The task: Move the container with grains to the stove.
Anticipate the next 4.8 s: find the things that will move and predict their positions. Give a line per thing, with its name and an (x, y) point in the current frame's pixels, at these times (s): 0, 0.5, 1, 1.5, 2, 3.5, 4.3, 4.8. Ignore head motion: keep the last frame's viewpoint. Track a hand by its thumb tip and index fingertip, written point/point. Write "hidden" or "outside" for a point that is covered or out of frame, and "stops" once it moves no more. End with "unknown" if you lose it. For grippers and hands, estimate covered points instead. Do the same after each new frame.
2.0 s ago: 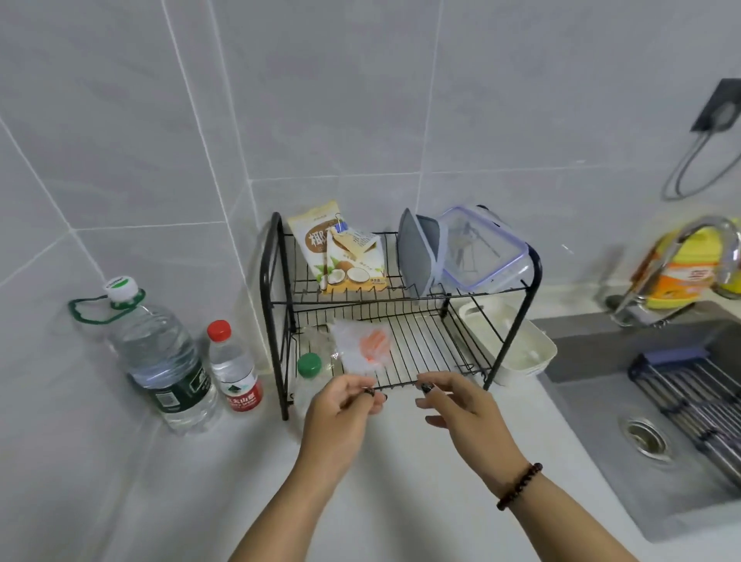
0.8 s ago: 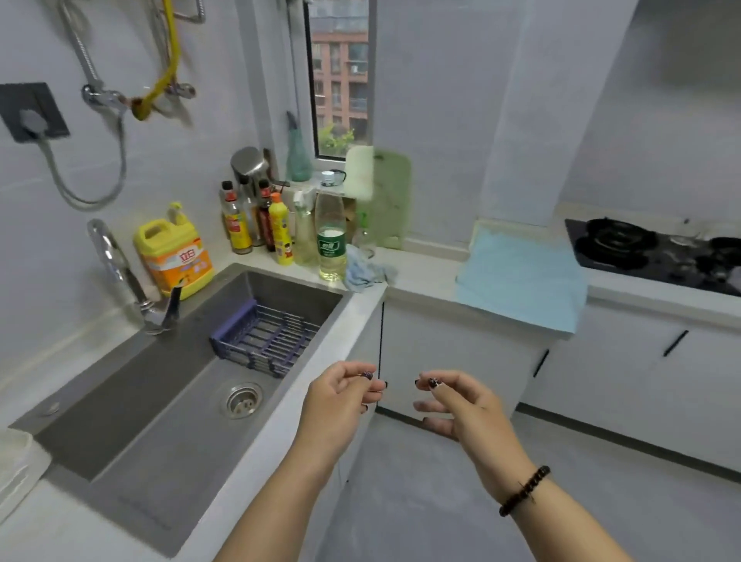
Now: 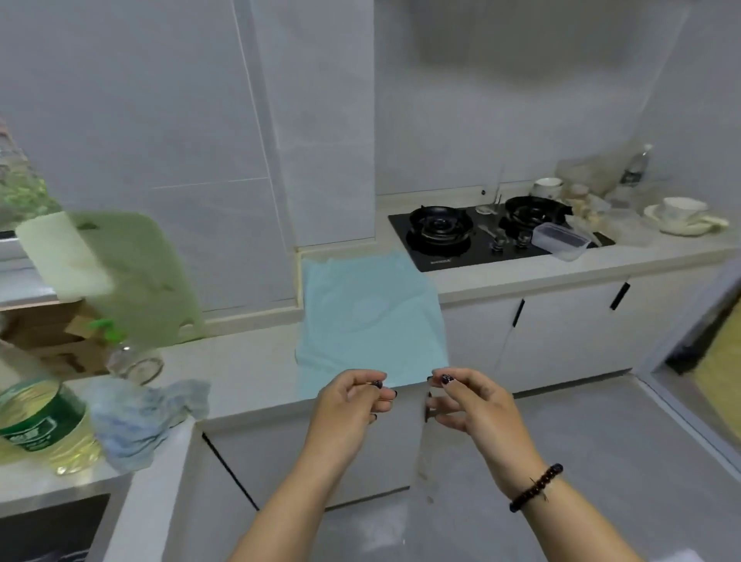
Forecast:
amber glass cup: hidden hidden hidden hidden (593, 196) (593, 196) (599, 193) (610, 167)
frosted white plastic jar: hidden hidden hidden hidden (647, 149) (632, 188) (628, 182) (640, 163)
left hand: (374, 389)/(388, 378) (480, 298)/(492, 292) (596, 240)/(604, 236) (606, 200)/(614, 198) (600, 177)/(608, 173) (604, 164)/(604, 161) (600, 196)/(593, 183) (616, 175)/(602, 160)
right hand: (445, 383)/(432, 377) (549, 305)/(537, 299) (657, 237)/(646, 233) (658, 204)/(649, 200) (640, 180)/(632, 175) (615, 191)/(609, 188) (622, 194)/(619, 190) (634, 170)/(632, 162)

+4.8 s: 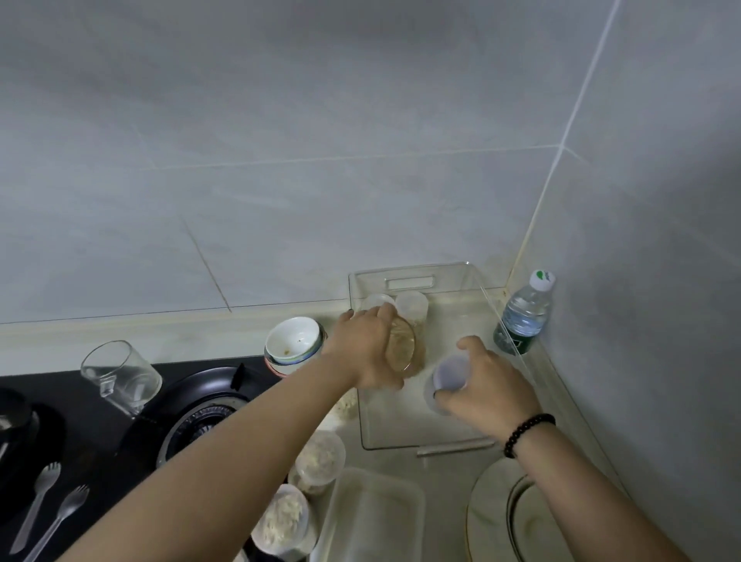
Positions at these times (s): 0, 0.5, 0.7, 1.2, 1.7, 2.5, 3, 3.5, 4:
amber glass cup: (402, 345) (141, 342) outside outside outside outside outside outside outside
frosted white plastic jar: (449, 380) (314, 383) (149, 440) outside outside outside outside outside outside
left hand: (401, 382)/(392, 319) (161, 393)/(122, 289) outside outside outside outside outside outside (22, 496)/(31, 450)
right hand: (437, 388)/(457, 344) (301, 392)/(342, 307) (131, 438)/(179, 348) outside outside outside outside outside (105, 476)/(137, 422)

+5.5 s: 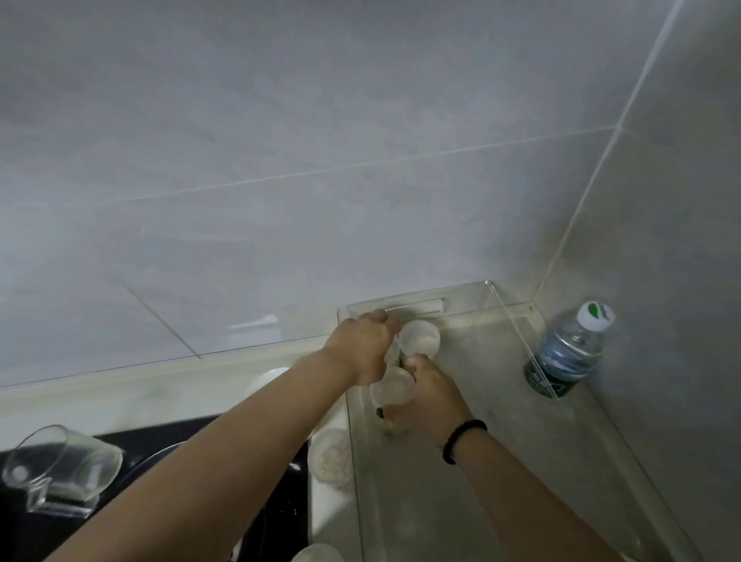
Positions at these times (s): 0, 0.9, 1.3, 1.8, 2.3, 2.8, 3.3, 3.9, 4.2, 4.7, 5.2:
small clear jar of grains: (390, 343) (365, 349) (142, 487) outside outside outside outside outside stops
small clear jar of grains: (394, 396) (416, 409) (298, 477) outside outside outside outside stops
left hand: (381, 357)/(392, 329) (365, 385)/(345, 316) outside/(44, 445) outside outside outside outside outside outside outside/(253, 511) (284, 524)/(293, 477)
right hand: (377, 406)/(398, 377) (398, 443)/(417, 401) (253, 557)/(282, 478) outside outside outside outside outside outside/(198, 540) (384, 427)/(392, 396) (402, 365)/(427, 328)

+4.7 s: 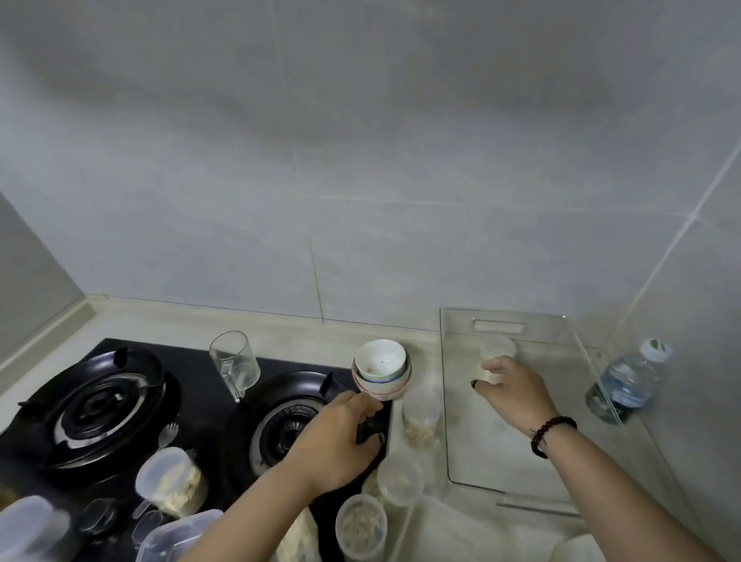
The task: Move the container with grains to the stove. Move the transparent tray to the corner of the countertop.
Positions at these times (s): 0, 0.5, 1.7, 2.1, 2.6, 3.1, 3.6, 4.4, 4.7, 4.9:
small clear jar of grains: (497, 353) (495, 359) (444, 343) (321, 461) outside outside outside (363, 544) (375, 515) (375, 515)
small water bottle with white cap and green label: (626, 384) (626, 384) (626, 384) (626, 384) (626, 384) (626, 384) (626, 384) (622, 381) (612, 380) (605, 386)
left hand: (378, 432)/(384, 398) (393, 423)/(400, 399) (323, 519)/(327, 483) outside/(249, 525) outside outside outside (527, 466)/(530, 441) (542, 447)/(547, 427) (554, 448)/(560, 429)
right hand: (473, 381)/(480, 366) (481, 362)/(505, 342) (434, 363)/(458, 317) (301, 502)/(307, 432) outside/(315, 557) outside outside/(356, 554) (638, 382)/(645, 369) (646, 357)/(670, 345) (633, 355)/(650, 348)

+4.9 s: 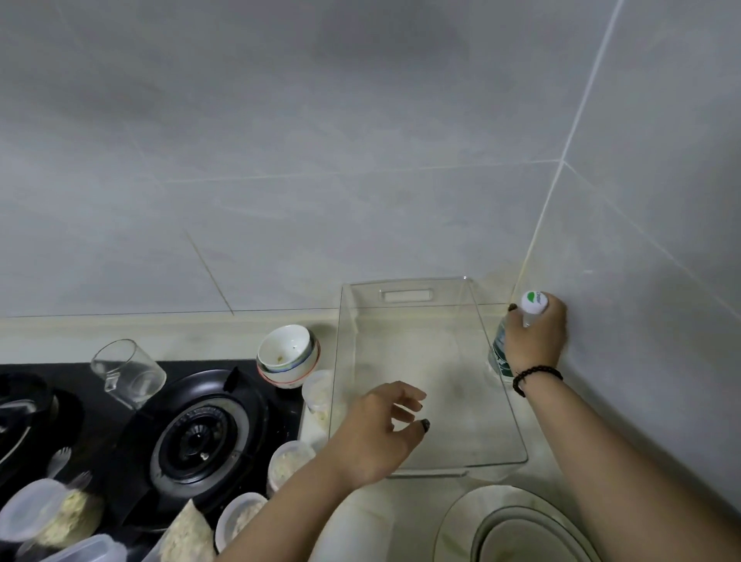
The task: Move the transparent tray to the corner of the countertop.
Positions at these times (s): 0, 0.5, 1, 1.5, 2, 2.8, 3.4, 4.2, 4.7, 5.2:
small water bottle with white cap and green label: (512, 340) (518, 333) (485, 269) (375, 339) (325, 358) (337, 369) (332, 343) (105, 428) outside hidden
transparent plastic tray: (423, 377) (423, 377) (423, 377) (423, 377) (423, 377) (421, 380) (434, 358) (279, 424) outside hidden
left hand: (425, 419)/(428, 399) (413, 421)/(417, 399) (413, 361)/(408, 333) (398, 372)/(383, 342) (323, 327)/(346, 342) (331, 331)/(353, 348) (311, 300)/(340, 317) outside/(54, 440) unknown
right hand: (517, 310)/(534, 300) (532, 305)/(544, 300) (510, 197)/(534, 171) (367, 278)/(373, 268) (423, 316)/(437, 303) (477, 354)/(477, 335) (499, 326)/(491, 304) (335, 345)/(343, 335) outside unknown

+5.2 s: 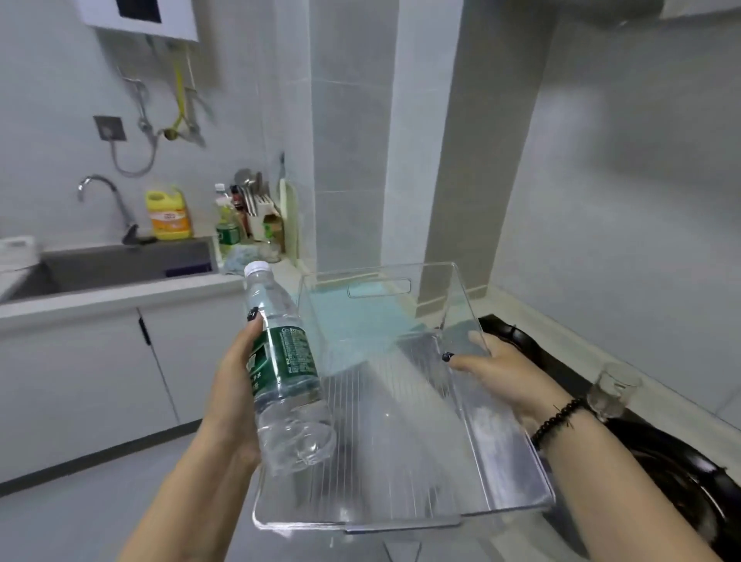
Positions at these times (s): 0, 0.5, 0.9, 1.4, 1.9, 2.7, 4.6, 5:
small water bottle with white cap and green label: (284, 367) (92, 367) (75, 302) outside outside outside hidden hidden
transparent plastic tray: (396, 400) (238, 383) (190, 330) (79, 308) outside outside outside outside
left hand: (271, 314)/(301, 332) (72, 319)/(98, 339) (54, 268)/(82, 284) outside outside outside unknown
right hand: (450, 355)/(459, 338) (284, 323)/(281, 308) (232, 281)/(213, 273) (120, 260)/(100, 250) outside outside outside outside

